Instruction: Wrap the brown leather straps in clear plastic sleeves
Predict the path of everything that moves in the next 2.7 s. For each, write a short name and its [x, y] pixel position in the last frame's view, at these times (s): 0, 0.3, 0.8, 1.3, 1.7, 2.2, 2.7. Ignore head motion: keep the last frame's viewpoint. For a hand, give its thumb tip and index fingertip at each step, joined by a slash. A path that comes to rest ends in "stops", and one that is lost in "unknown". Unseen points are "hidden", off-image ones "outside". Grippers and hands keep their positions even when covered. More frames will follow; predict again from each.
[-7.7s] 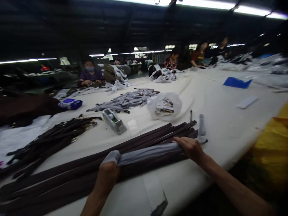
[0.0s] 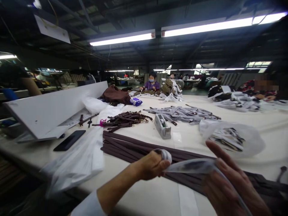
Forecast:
brown strap in clear plastic sleeve: [182, 166] [166, 165] [154, 156] [175, 170] [169, 173] [172, 174] [170, 179]
left hand: [172, 162]/[166, 171] [161, 171]/[170, 195] [146, 123]/[155, 131] [185, 186]/[178, 184] [179, 188]/[170, 188] [181, 184]/[170, 192] [180, 202]/[178, 194]
right hand: [214, 157]/[203, 140] [177, 134]/[168, 130] [157, 177]/[155, 188] [180, 178]/[178, 190] [194, 183]/[192, 170] [180, 176]/[178, 179] [180, 192]/[173, 184]

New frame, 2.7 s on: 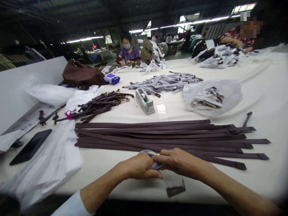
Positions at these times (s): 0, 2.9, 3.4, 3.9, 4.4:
brown strap in clear plastic sleeve: [152, 158] [144, 145] [131, 144] [140, 144] [145, 154]
small white paper band: hidden [193, 117] [141, 150] [147, 148] [154, 158]
left hand: [162, 179]/[160, 171] [139, 153]/[144, 148] [124, 144]/[129, 144] [134, 145]/[139, 144] [153, 164]/[154, 161]
right hand: [163, 168]/[155, 163] [190, 118]/[189, 123] [154, 157]/[146, 150] [155, 154]/[147, 150] [161, 168]/[153, 169]

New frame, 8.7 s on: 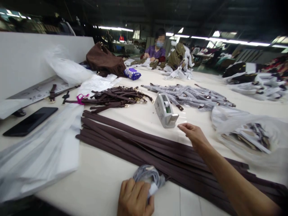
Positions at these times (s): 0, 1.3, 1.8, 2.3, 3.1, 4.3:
brown strap in clear plastic sleeve: [149, 178] [157, 189] hidden hidden [183, 192] [193, 201]
small white paper band: [153, 189] [160, 196] hidden hidden [191, 206] hidden
left hand: [147, 190]/[150, 188] [156, 203]/[157, 192] outside/[207, 205] unknown
right hand: [176, 126]/[178, 130] [164, 203]/[172, 199] outside/[193, 214] outside/[263, 204] [209, 204]/[207, 205] [205, 197]/[202, 193]

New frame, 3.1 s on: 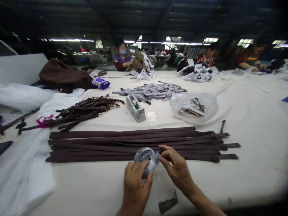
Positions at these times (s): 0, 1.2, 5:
brown strap in clear plastic sleeve: [146, 160] [153, 162] hidden
left hand: [149, 172]/[150, 163] [157, 165]/[155, 157] [113, 123]/[115, 123]
right hand: [162, 158]/[161, 160] [160, 156]/[158, 155] [149, 112]/[148, 111]

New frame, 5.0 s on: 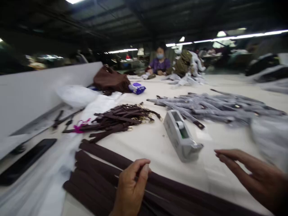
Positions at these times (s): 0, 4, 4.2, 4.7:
left hand: [146, 169]/[149, 165] [191, 206]/[184, 176] unknown
right hand: [224, 163]/[218, 157] outside/[194, 215] unknown

